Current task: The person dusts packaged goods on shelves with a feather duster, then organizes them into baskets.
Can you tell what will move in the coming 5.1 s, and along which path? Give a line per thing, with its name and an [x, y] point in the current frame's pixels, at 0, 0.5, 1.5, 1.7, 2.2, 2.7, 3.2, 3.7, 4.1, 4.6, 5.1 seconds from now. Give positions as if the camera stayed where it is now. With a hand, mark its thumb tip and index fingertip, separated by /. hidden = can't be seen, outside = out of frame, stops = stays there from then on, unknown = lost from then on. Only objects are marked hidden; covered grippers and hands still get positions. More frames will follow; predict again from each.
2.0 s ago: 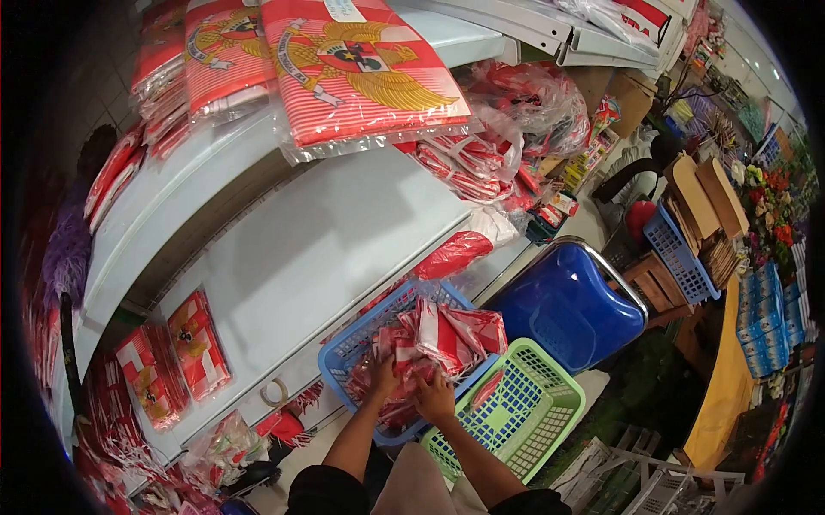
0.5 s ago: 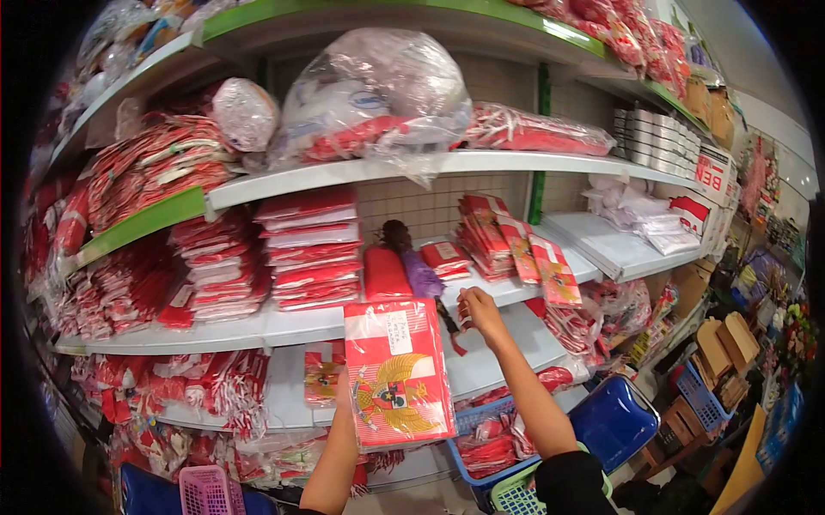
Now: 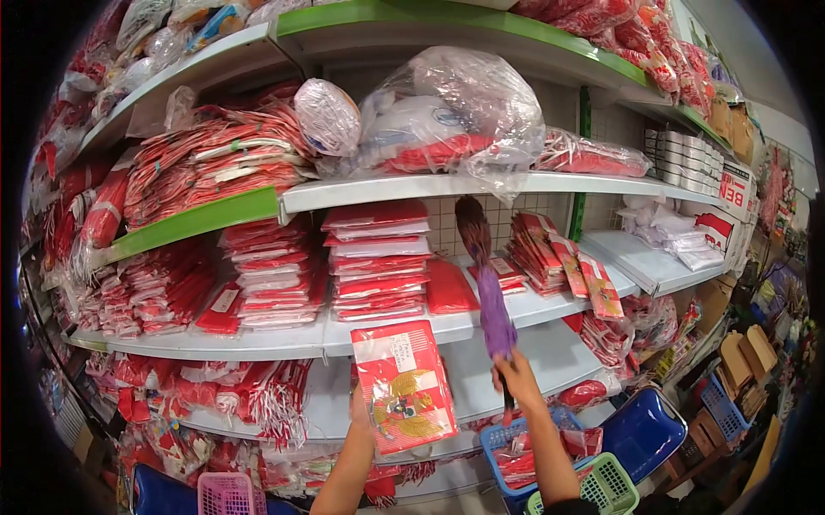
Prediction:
purple and brown feather duster: [491, 299] [454, 394] [544, 436] [513, 468] [567, 412] [546, 463] [554, 438] [624, 380] [602, 367] [536, 444] [550, 429]
red Garuda flag packet with white label: [404, 386] [418, 394] [521, 439] [539, 415] [553, 429] [572, 411] [572, 421] [593, 448] [583, 462] [531, 465] [560, 462]
left hand: [365, 373]/[390, 365] [383, 378]/[407, 370] [482, 430]/[518, 412] [487, 430]/[517, 421] [516, 422]/[542, 407] [525, 417]/[557, 402] [519, 426]/[540, 411] [568, 437]/[581, 430] [567, 448]/[549, 435] [507, 452]/[531, 446] [531, 442]/[559, 434]
right hand: [496, 357]/[496, 361] [489, 464]/[493, 457] [573, 499]/[576, 489] [579, 499]/[582, 488] [592, 486]/[597, 474] [593, 505]/[596, 498] [603, 490]/[608, 483] [633, 450]/[610, 456] [607, 460]/[601, 453] [581, 503]/[582, 492] [588, 496]/[593, 483]

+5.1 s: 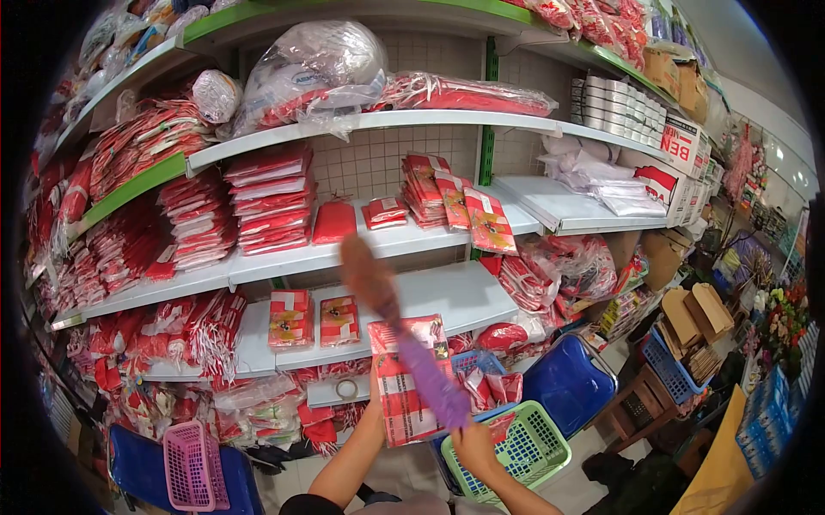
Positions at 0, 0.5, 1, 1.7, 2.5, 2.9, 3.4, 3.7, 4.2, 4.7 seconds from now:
purple and brown feather duster: [414, 353] [406, 398] [420, 348] [384, 239] [363, 222] stops
red Garuda flag packet with white label: [409, 382] [402, 356] [387, 363] [347, 301] [358, 312] [368, 367] [366, 344] [344, 324] [339, 326] [338, 321]
left hand: [375, 355]/[404, 352] [361, 345]/[392, 339] [355, 334]/[390, 326] [313, 275]/[339, 267] [327, 289]/[352, 286] [350, 336]/[364, 333] [332, 352]/[340, 354] [328, 341]/[324, 330] [336, 337]/[328, 329] [341, 341]/[335, 323]
right hand: [451, 430]/[460, 417] [459, 452]/[462, 447] [444, 430]/[446, 428] [406, 294]/[407, 288] [403, 291]/[398, 292] [365, 364]/[372, 341] [375, 338]/[372, 320] [356, 319]/[352, 302] [344, 320]/[345, 308] [374, 333]/[368, 321]

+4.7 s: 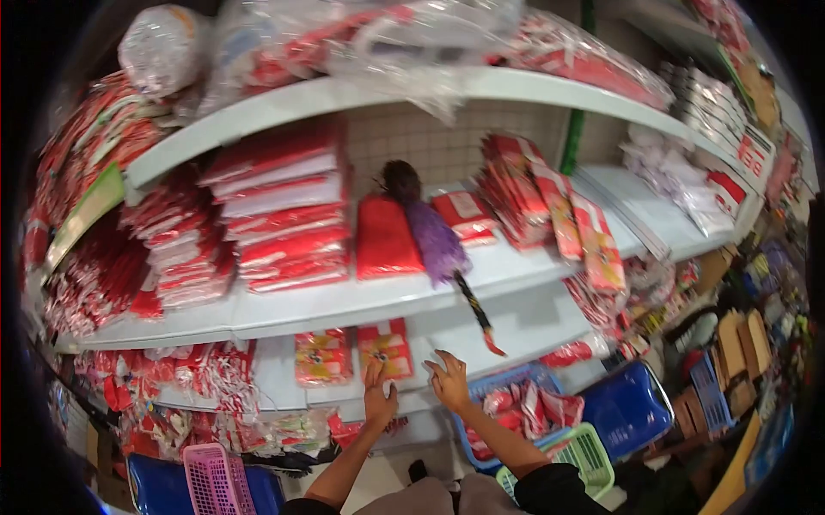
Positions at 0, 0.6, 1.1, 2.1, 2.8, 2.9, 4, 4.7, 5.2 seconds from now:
purple and brown feather duster: [434, 241] [434, 241] [434, 241] [434, 241] [434, 241] [434, 241] [455, 241] [418, 396] [519, 394]
red Garuda flag packet in loose clear bag: hidden hidden [505, 422] [518, 411] [573, 380] [575, 386] [331, 353] [441, 377] [455, 388]
left hand: [393, 386]/[385, 365] [500, 457]/[502, 439] [498, 441]/[501, 425] [517, 418]/[515, 408] [510, 385]/[513, 381] [485, 373]/[506, 374] [274, 353]/[308, 334] [383, 390]/[426, 372] [412, 395]/[460, 376]
right hand: [436, 377]/[430, 362] [524, 463]/[522, 451] [501, 433]/[503, 416] [511, 435]/[511, 429] [608, 385]/[590, 369] [623, 383]/[603, 364] [457, 327]/[458, 338] [499, 469]/[504, 460] [540, 482]/[547, 470]

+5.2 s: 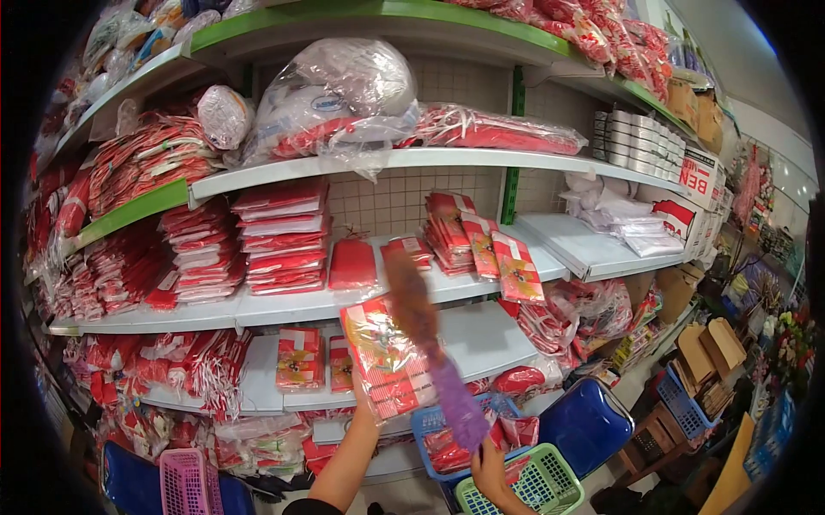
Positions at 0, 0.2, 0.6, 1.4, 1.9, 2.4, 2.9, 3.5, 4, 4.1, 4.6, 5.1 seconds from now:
purple and brown feather duster: [443, 373] [412, 409] [442, 393] [487, 333] [449, 367] [396, 411] [412, 318] [382, 268] stops
red Garuda flag packet in loose clear bag: [389, 358] [416, 341] [442, 353] [474, 390] [408, 379] [413, 358] [380, 368] [354, 370] [348, 397] [350, 402] [365, 400] [379, 400]
left hand: [357, 357]/[391, 347] [375, 351]/[408, 341] [388, 359]/[419, 351] [451, 387]/[459, 381] [393, 371]/[412, 368] [379, 366]/[398, 362] [340, 370]/[359, 370] [318, 339]/[337, 340] [331, 390]/[346, 402] [331, 390]/[346, 402] [327, 383]/[328, 366] [344, 387]/[337, 386]
right hand: [469, 451]/[475, 441] [475, 461]/[481, 454] [491, 455]/[494, 448] [491, 417]/[497, 406] [480, 449]/[484, 436] [474, 456]/[476, 450] [454, 385]/[456, 381] [416, 303]/[399, 307] [386, 356]/[372, 351] [382, 357]/[373, 349] [386, 370]/[381, 373] [422, 390]/[416, 396]

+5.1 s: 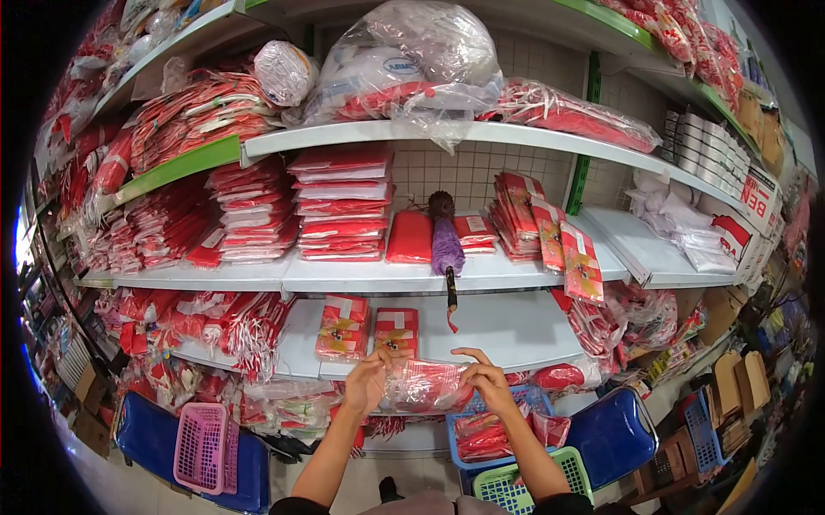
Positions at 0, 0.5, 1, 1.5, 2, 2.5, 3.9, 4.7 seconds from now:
red Garuda flag packet in loose clear bag: [425, 386] [428, 396] [396, 354] [386, 333] stops
left hand: [392, 370]/[384, 367] [409, 396]/[403, 372] [370, 347]/[393, 357] [377, 338]/[388, 335] [382, 344]/[382, 346] [383, 360]/[386, 369] [473, 440]/[478, 424] [476, 435]/[473, 422]
right hand: [472, 382]/[464, 386] [456, 399]/[454, 386] [424, 363]/[419, 350] [413, 350]/[421, 342] [412, 343]/[416, 331] [412, 350]/[414, 335] [480, 449]/[488, 439] [482, 451]/[490, 446]

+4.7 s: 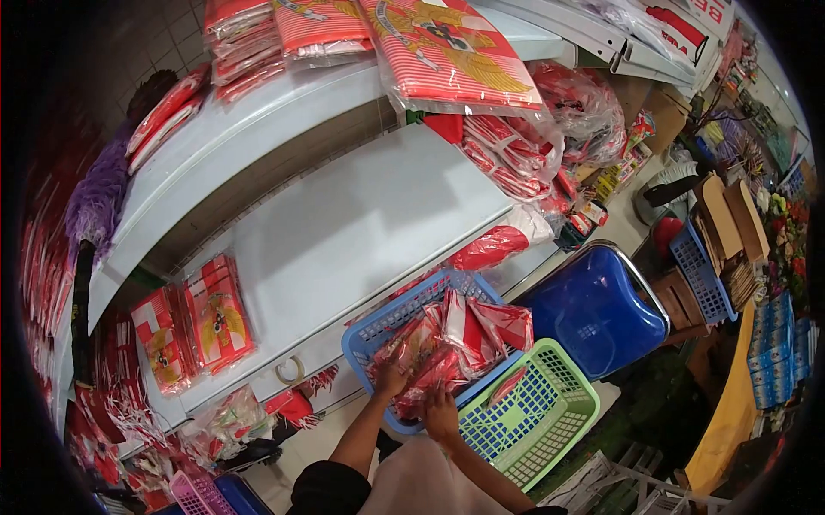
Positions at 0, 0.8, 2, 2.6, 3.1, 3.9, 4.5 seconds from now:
purple and brown feather duster: [97, 206] [97, 206] [97, 206] [61, 227] [141, 388] [189, 481] [148, 370]
red Garuda flag packet with white header: [410, 348] [417, 378] [94, 424] [99, 404] [149, 452] [144, 389] [194, 477]
left hand: [409, 369]/[397, 351] [399, 386]/[399, 376] unknown
right hand: [422, 403]/[431, 390] [440, 384]/[447, 370] [60, 266]/[109, 305] [143, 473]/[145, 472] outside outside outside

